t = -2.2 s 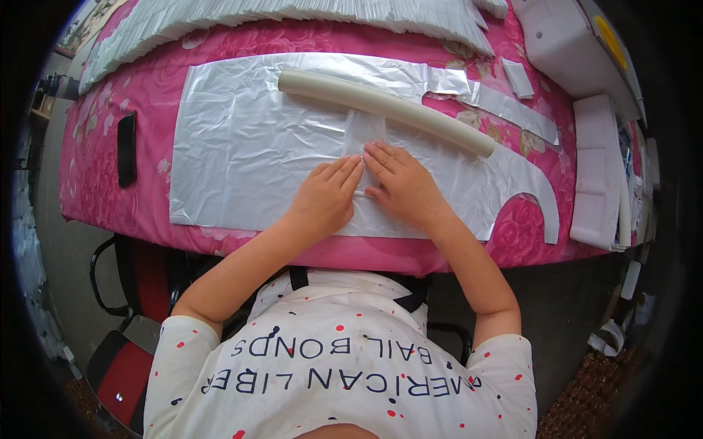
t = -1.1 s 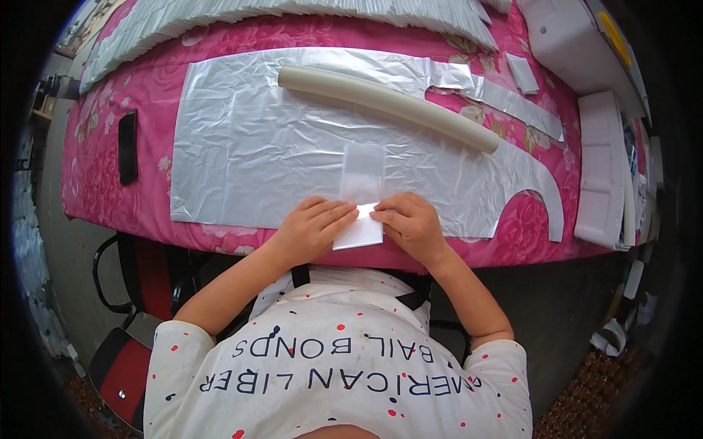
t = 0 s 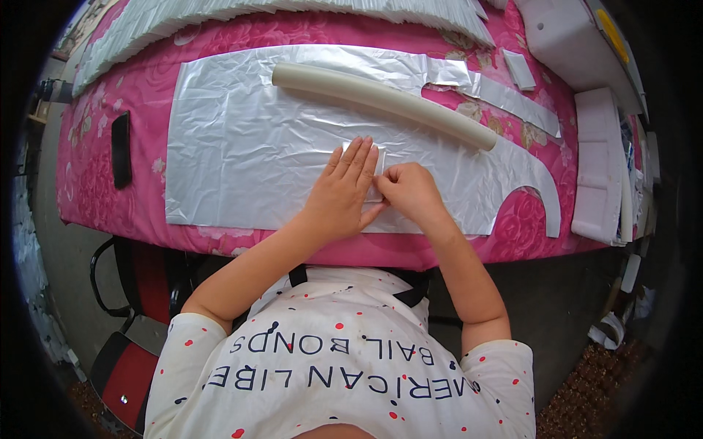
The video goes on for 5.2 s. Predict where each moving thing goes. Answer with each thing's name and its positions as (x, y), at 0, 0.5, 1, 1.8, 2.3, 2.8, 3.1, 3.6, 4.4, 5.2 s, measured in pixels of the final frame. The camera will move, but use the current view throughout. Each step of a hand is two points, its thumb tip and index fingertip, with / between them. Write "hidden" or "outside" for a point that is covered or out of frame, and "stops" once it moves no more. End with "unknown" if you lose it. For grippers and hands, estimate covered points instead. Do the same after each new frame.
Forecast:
off-white plastic pipe: (389, 99) (389, 99) (389, 99) (389, 99) (379, 106) (386, 154) (399, 163) (397, 164) (393, 167) (403, 171)
thin white plastic apron: (371, 171) (373, 172) (286, 257) (511, 64) (518, 66) stops
thin white plastic apron: (310, 140) (310, 140) (310, 140) (310, 140) (310, 140) (310, 140) (310, 140) (370, 143) (306, 149) (310, 139)
left hand: (382, 205)/(373, 148) (384, 219)/(368, 148) (277, 273)/(289, 235) (304, 247)/(305, 204) (333, 237)/(340, 191) (389, 212)/(386, 149) (403, 219)/(403, 161) unknown
right hand: (377, 179)/(380, 192) (388, 210)/(399, 209) (321, 259)/(311, 229) (523, 80)/(523, 74) (444, 157)/(448, 125) (410, 219)/(417, 184) (519, 190)/(530, 174) (538, 199)/(542, 201) (394, 263)/(411, 250) (389, 264)/(404, 261)

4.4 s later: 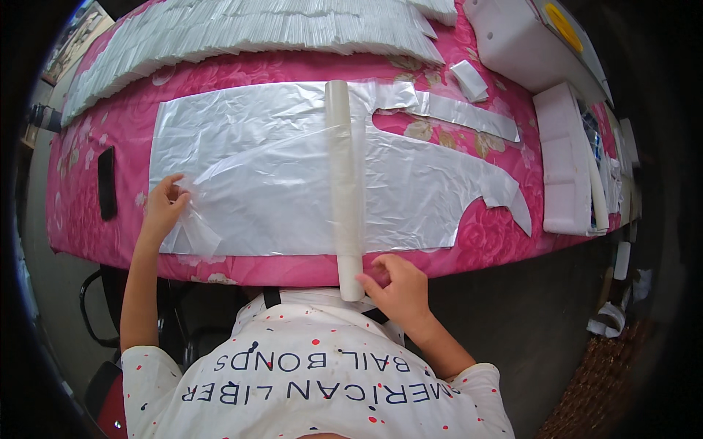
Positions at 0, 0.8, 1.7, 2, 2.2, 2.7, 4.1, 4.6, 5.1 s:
off-white plastic pipe: (345, 189) (359, 193) (357, 189) (357, 189) (357, 189) (357, 189) (199, 203) (218, 200) (245, 205)
thin white plastic apron: (280, 181) (279, 170) (292, 161) (285, 162) (275, 164) (266, 166) (223, 171) (248, 170) (281, 173)
left hand: (186, 196)/(183, 176) (341, 210)/(343, 175) (342, 209)/(341, 176) (343, 209)/(341, 176) (345, 208)/(343, 173) (320, 175)/(323, 136) (177, 279)/(165, 253) (224, 295)/(190, 259) (222, 288)/(199, 259)
right hand: (358, 280)/(375, 267) (355, 282)/(372, 278) (519, 92)/(512, 79) (321, 81)/(317, 62) (186, 171)/(189, 147) (284, 204)/(274, 165) (207, 220)/(188, 192) (203, 235)/(197, 202) (209, 214)/(207, 180)

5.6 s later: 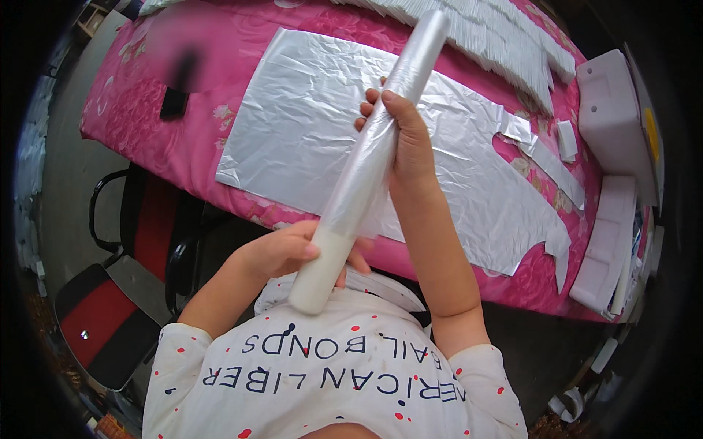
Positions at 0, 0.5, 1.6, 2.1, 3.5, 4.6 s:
off-white plastic pipe: (369, 160) (392, 161) (354, 210) (350, 213) (422, 215) (461, 199)
thin white plastic apron: (382, 134) (407, 148) (386, 191) (385, 194) (441, 167) (426, 185)
left hand: (320, 253)/(361, 244) (346, 265)/(364, 240) (315, 249)/(319, 258) (318, 260)/(319, 257) (385, 273)/(413, 238) (380, 275)/(410, 234)
right hand: (386, 92)/(379, 90) (420, 116)/(415, 93) (476, 145)/(470, 138) (441, 144)/(435, 147) (484, 116)/(488, 113) (464, 214)/(471, 183)

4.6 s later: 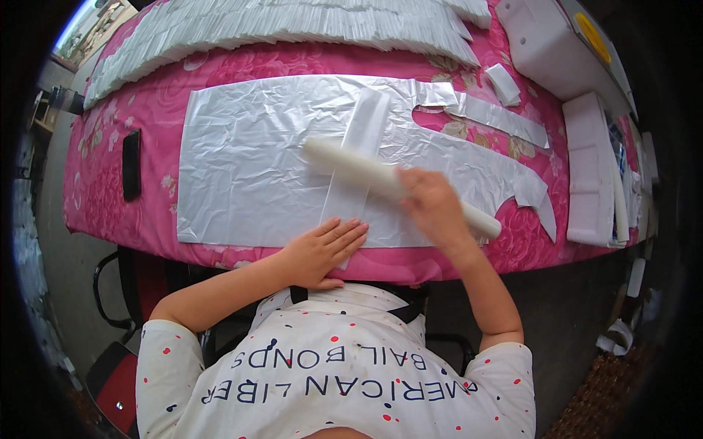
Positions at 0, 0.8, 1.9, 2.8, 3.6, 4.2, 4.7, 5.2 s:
off-white plastic pipe: (401, 187) (368, 171) (384, 104) stops
thin white plastic apron: (351, 187) (348, 187) (351, 177) (351, 188) (359, 158) (360, 156) (356, 192) (356, 174)
left hand: (346, 285)/(362, 237) (479, 404)/(519, 395) (347, 280)/(363, 241) (323, 284)/(344, 209) (353, 219)/(355, 176) (341, 196)/(355, 169) (331, 232)/(347, 205) (338, 182)/(328, 153)
right hand: (409, 200)/(402, 167) (304, 224)/(292, 207) (398, 116)/(385, 96) (366, 221)/(355, 206) (365, 179)/(370, 186) (380, 176)/(366, 158) (373, 212)/(365, 203) (369, 178)/(376, 190)

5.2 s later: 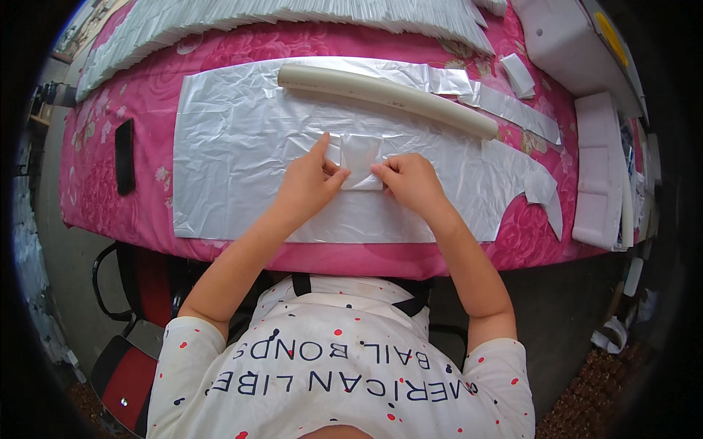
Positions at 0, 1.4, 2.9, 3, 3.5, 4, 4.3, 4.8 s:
off-white plastic pipe: (390, 95) (390, 95) (390, 95) (391, 95) (394, 160) (412, 170) (420, 173) (427, 177)
thin white plastic apron: (308, 137) (308, 137) (308, 137) (308, 137) (308, 137) (424, 165) (429, 166) (368, 148)
left hand: (342, 173)/(331, 141) (288, 267)/(294, 256) (301, 243)/(307, 218) (314, 231)/(321, 202) (392, 217)/(393, 156) (404, 229)/(409, 165) (409, 236)/(417, 172) unknown
right hand: (375, 169)/(382, 181) (310, 195)/(317, 145) (459, 111)/(465, 87) (451, 136)/(457, 106) (433, 219)/(440, 187) (549, 210)/(564, 203) (458, 192)/(474, 162) (547, 205)/(552, 197)

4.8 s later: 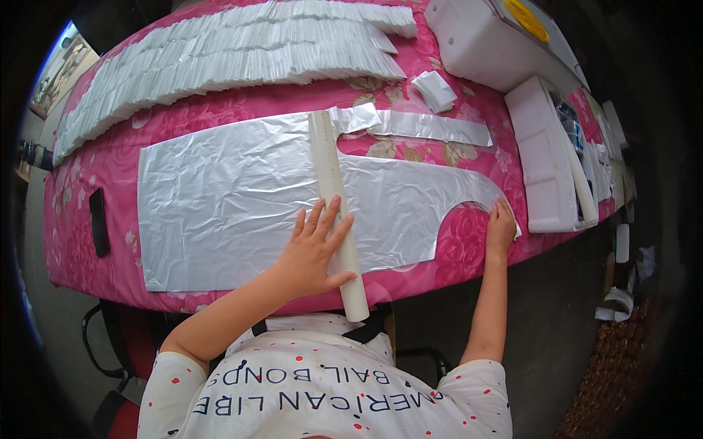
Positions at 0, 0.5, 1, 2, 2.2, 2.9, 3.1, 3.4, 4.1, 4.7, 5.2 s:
off-white plastic pipe: (334, 212) (337, 214) (332, 215) (325, 219) (326, 216) (327, 217) (327, 217) (327, 217) (327, 217) (298, 219) (194, 232)
thin white plastic apron: (302, 194) (303, 201) (274, 205) (258, 201) (260, 198) (257, 196) (250, 198) (243, 196) (209, 202) (251, 206) (178, 219)
right hand: (495, 207)/(499, 198) (388, 230)/(392, 224) (345, 291)/(356, 270) (320, 206)/(343, 222) (318, 156)/(330, 176) (493, 78)/(479, 65) (306, 93)/(298, 71) (168, 219)/(167, 193) (319, 244)/(310, 213) (278, 261)/(265, 223) (207, 246)/(188, 225)

